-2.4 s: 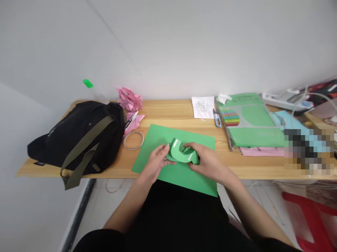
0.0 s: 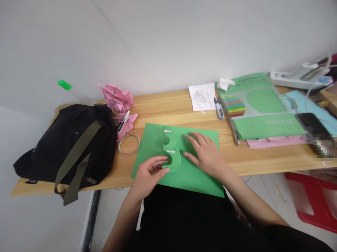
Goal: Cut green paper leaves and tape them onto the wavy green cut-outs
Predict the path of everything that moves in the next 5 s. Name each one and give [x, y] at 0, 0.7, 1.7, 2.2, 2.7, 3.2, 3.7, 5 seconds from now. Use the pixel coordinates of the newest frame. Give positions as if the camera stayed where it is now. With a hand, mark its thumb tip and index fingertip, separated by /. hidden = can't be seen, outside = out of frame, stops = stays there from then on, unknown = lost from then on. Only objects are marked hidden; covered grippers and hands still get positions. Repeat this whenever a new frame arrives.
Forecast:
wavy green paper cut-out: [171, 150] [159, 134] stops
green paper sheet: [179, 159] [182, 151] [180, 148] stops
white pen: [235, 133] [235, 133] [235, 133] [235, 133] [233, 134] [233, 148] [236, 160] [224, 131]
left hand: [169, 169]/[168, 160] [158, 150]/[157, 143] [158, 147]/[160, 145] [160, 151]/[158, 146] [161, 151]/[158, 145] [160, 150]/[158, 143] [159, 150]/[156, 140] [217, 173]/[216, 153]
right hand: [183, 152]/[184, 138] [187, 150]/[184, 133] [235, 140]/[240, 145] [236, 143]/[239, 144] [234, 147]/[237, 147] [233, 150]/[237, 151] [235, 163]/[228, 151] [205, 119]/[206, 118]

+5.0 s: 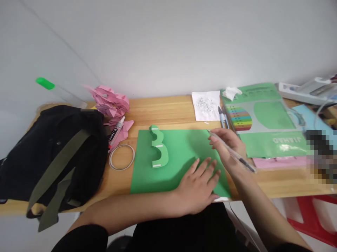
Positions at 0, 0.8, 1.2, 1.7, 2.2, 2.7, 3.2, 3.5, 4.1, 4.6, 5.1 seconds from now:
wavy green paper cut-out: [159, 146] [159, 146] [159, 146] [159, 146] [161, 146] [157, 144] [153, 142] [154, 143] [154, 141] [162, 113] [164, 110]
white pen: [232, 152] [198, 126] [234, 156] [247, 148] stops
blue thread snips: [223, 118] [223, 118] [223, 118] [221, 112] [222, 116] [216, 150] [216, 163] stops
white paper with scraps: [206, 106] [206, 106] [206, 106] [206, 106] [206, 106] [212, 123] [210, 122] [209, 120] [210, 111] [211, 109] [215, 109]
left hand: [220, 196]/[219, 171] [220, 196]/[220, 173] [219, 190]/[215, 178] [164, 166]/[158, 162] [159, 166]/[156, 163] [158, 162]/[154, 157] [156, 160]/[151, 151] [156, 161]/[152, 153] [157, 158]/[155, 153] [163, 129]/[162, 125] [166, 127]/[160, 118]
right hand: [211, 136]/[211, 133] [190, 129]/[192, 132] [231, 142]/[224, 141] [224, 124]/[223, 119] [222, 125]/[222, 123] [221, 161]/[218, 160] [215, 145]/[215, 145] [210, 136]/[208, 133] [224, 116]/[219, 119] [225, 117]/[224, 110] [214, 158]/[221, 159]

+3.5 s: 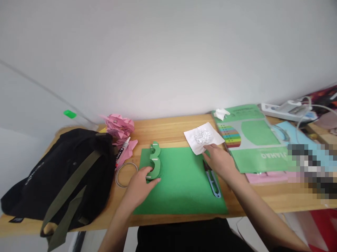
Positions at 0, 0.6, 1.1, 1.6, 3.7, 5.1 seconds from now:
wavy green paper cut-out: [155, 160] [155, 159] [162, 133] [164, 131] [170, 128] [170, 128]
green paper sheet: [178, 179] [178, 179] [178, 179] [178, 179] hidden [164, 146]
blue thread snips: [212, 179] [212, 179] [212, 179] [212, 179] [237, 218] [212, 170]
white paper with scraps: [203, 138] [204, 129] [205, 128] [207, 128] stops
left hand: [158, 177]/[154, 170] [158, 175]/[156, 169] [163, 147]/[162, 143] [166, 145]/[160, 137] unknown
right hand: [205, 152]/[203, 149] [216, 134]/[213, 136] [217, 135]/[215, 129] [210, 173]/[217, 174] [225, 218]/[235, 232] [206, 171]/[208, 180]

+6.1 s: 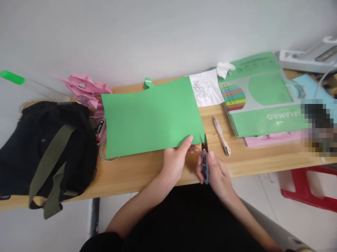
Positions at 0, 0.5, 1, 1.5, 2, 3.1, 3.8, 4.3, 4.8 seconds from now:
green paper sheet: [152, 118] [157, 113] [157, 113] [157, 118] [156, 122] stops
right hand: [208, 152]/[198, 165] [207, 146]/[194, 160] [210, 146]/[198, 160] [209, 146]/[198, 160] [210, 146]/[200, 161] [213, 148]/[205, 162] stops

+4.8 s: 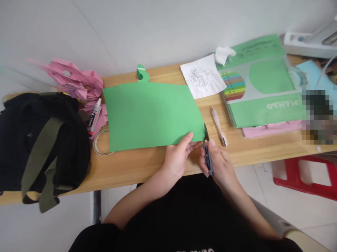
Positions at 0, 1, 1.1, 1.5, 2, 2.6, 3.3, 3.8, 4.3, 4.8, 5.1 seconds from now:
blue thread snips: [208, 150] [212, 157] [212, 157] [212, 156] [213, 157] [214, 157] [214, 157] [217, 157] [238, 178] [226, 180] [225, 179]
left hand: [194, 133]/[192, 136] [195, 139]/[192, 144] [195, 139]/[192, 144] [195, 140]/[193, 141] [194, 140]/[193, 141] [194, 142]/[190, 140] [195, 143]/[190, 142] [194, 142]/[194, 144] [207, 153]/[214, 163] [212, 158]/[208, 161] [208, 158]/[200, 159]
right hand: [210, 140]/[201, 155] [213, 145]/[207, 163] [213, 145]/[207, 163] [212, 145]/[206, 162] [212, 144]/[207, 162] [213, 146]/[208, 163] [213, 146]/[209, 163] [217, 146]/[212, 166] [241, 159]/[235, 196] [223, 163]/[224, 195] [223, 163]/[221, 194]

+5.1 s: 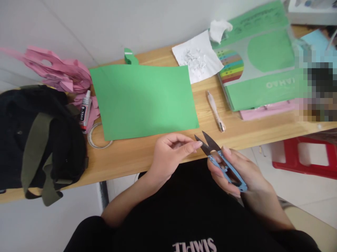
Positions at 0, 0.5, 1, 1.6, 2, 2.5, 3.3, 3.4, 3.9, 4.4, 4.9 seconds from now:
blue thread snips: [221, 161] [216, 159] [202, 142] [183, 160] [175, 150] [172, 128] [153, 114] [156, 115] [157, 125] [157, 128] [159, 132]
crumpled white tissue: [220, 30] [220, 30] [220, 30] [220, 30] [220, 30] [220, 30] [233, 76] [210, 103] [176, 125] [175, 126] [174, 128]
left hand: [202, 142]/[195, 144] [199, 150]/[199, 146] [196, 151]/[204, 150] [184, 146]/[182, 164] [178, 137]/[177, 148] [178, 122]/[179, 128] [149, 111]/[162, 115] [154, 117]/[165, 119] [158, 132]/[161, 138] [159, 135]/[162, 144] [160, 139]/[162, 147]
right hand: [219, 146]/[216, 176] [208, 170]/[223, 176] [201, 153]/[208, 162] [195, 139]/[196, 144] [181, 125]/[185, 135] [211, 59]/[205, 74] [231, 67]/[233, 62] [211, 98]/[212, 92] [179, 125]/[161, 119] [177, 126]/[161, 120] [176, 131]/[157, 126]

